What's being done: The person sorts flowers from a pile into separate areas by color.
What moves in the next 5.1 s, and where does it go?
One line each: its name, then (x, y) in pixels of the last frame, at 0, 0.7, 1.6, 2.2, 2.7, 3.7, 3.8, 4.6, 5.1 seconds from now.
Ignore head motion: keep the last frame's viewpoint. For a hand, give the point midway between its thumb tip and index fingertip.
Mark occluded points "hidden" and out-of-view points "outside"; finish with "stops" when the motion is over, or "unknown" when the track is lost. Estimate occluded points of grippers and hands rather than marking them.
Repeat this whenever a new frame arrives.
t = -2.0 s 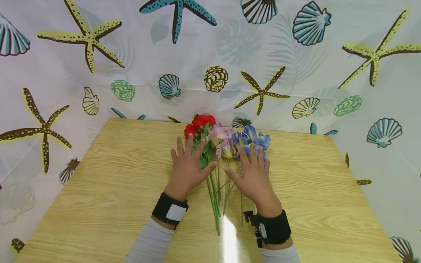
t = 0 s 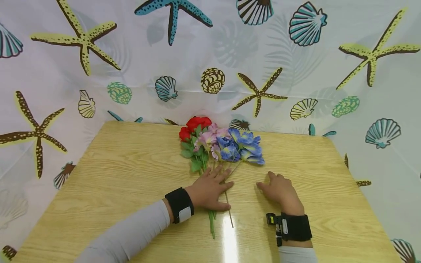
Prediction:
bunch of mixed artificial flowers: (201, 150) (180, 149) (153, 147) (134, 146) stops
blue artificial flower: (229, 138) (207, 137) (181, 135) (162, 134) (162, 134) (168, 128) (174, 123) (212, 121) (231, 124)
pink artificial flower: (193, 138) (169, 139) (141, 137) (120, 135) stops
red rose with leafy stem: (180, 130) (161, 129) (133, 127) (111, 125) stops
red rose with long leafy stem: (191, 122) (174, 121) (147, 119) (126, 118) stops
right hand: (262, 175) (262, 175) (263, 175) (263, 175) (263, 175) (263, 175) (263, 174) (262, 157) (245, 151)

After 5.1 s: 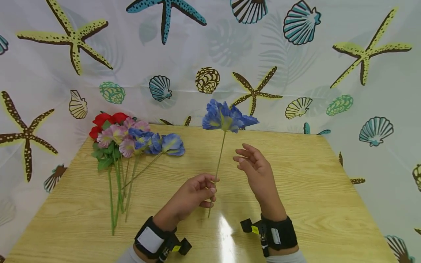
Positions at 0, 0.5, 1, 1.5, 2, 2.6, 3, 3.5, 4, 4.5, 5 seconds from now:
blue artificial flower: (226, 123) (237, 127) (230, 129) (235, 133) (270, 131) (322, 138) (326, 150) (317, 152) stops
pink artificial flower: (112, 136) (112, 136) (112, 136) (112, 136) (112, 136) (112, 136) (112, 136) (112, 136) (112, 136) (122, 130) (118, 125)
left hand: (218, 181) (225, 190) (225, 186) (210, 177) (187, 179) (153, 177) (135, 177) (130, 177) (125, 177) (121, 175) (124, 172)
right hand: (241, 151) (231, 155) (228, 155) (236, 155) (273, 151) (324, 157) (328, 166) (322, 169) (318, 164) (312, 157) (309, 161)

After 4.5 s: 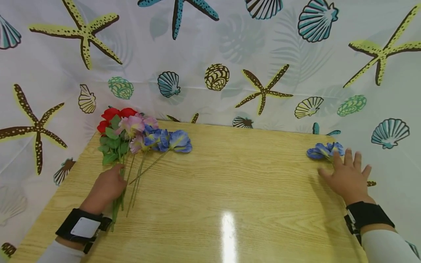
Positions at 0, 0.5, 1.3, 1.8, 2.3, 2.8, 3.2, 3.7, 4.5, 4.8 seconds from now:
pink artificial flower: (130, 126) (127, 121) (148, 117) (179, 120) (193, 119) (210, 120) (226, 125) (236, 129) (257, 131) (268, 127)
left hand: (129, 171) (132, 168) (156, 165) (180, 169) (194, 171) (211, 175) (220, 180) (226, 185) (222, 182) (212, 183)
right hand: (322, 158) (319, 162) (296, 162) (272, 159) (251, 162) (235, 154) (230, 151) (230, 152) (250, 151) (264, 146)

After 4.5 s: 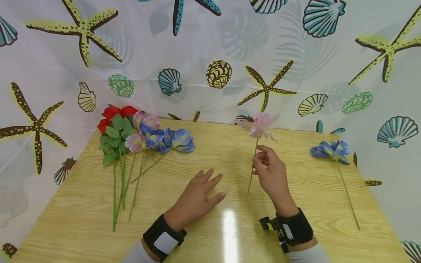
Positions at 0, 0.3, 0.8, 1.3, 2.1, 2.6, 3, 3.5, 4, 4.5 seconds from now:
pink artificial flower: (260, 129) (270, 126) (297, 130) (297, 142) (297, 145) stops
red rose with leafy stem: (116, 124) (116, 124) (116, 124) (116, 124) (116, 124) (114, 126) (112, 120) (124, 106) (177, 119) (209, 124)
left hand: (224, 181) (214, 183) (181, 172) (150, 165) (131, 174) (121, 184) (121, 172) (135, 163) (178, 171) (205, 179)
right hand: (253, 150) (267, 145) (296, 148) (302, 155) (302, 157) (302, 159) unknown

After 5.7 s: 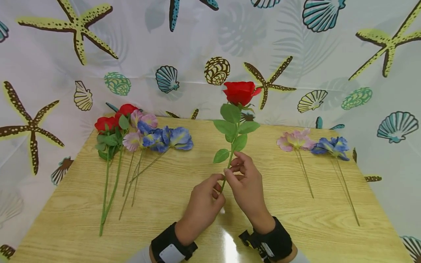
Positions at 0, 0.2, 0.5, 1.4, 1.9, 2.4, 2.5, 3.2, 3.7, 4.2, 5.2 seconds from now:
red rose with leafy stem: (236, 130) (240, 131) (238, 131) (248, 130) (265, 128) (277, 131) (276, 129) (264, 146) stops
red rose with long leafy stem: (124, 121) (124, 121) (124, 121) (124, 121) (124, 121) (124, 121) (124, 121) (124, 121) (124, 121) (115, 127) (114, 127)
left hand: (224, 183) (224, 183) (226, 184) (213, 183) (194, 180) (163, 167) (156, 164) (135, 172) (129, 175) (123, 179) (118, 180)
right hand: (229, 159) (231, 157) (232, 157) (246, 153) (268, 148) (283, 149) (284, 150) (273, 161) (272, 161) (296, 154) (303, 160)

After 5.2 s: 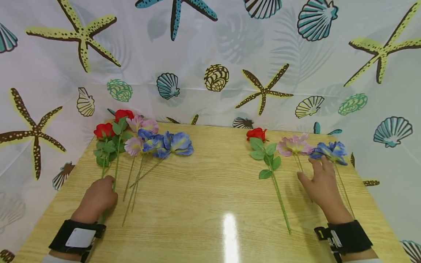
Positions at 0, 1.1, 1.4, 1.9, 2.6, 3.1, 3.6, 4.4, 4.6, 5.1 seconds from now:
red rose with long leafy stem: (120, 129) (141, 117) (165, 117) (187, 122) (212, 123) (230, 129) (233, 130) (251, 130) (256, 130) (265, 140)
left hand: (119, 184) (143, 176) (164, 182) (190, 187) (214, 190) (219, 194) (222, 195) (203, 183) (193, 181) (156, 172)
right hand: (302, 164) (295, 161) (291, 160) (270, 161) (239, 157) (224, 158) (229, 157) (248, 155) (254, 156) (267, 160)

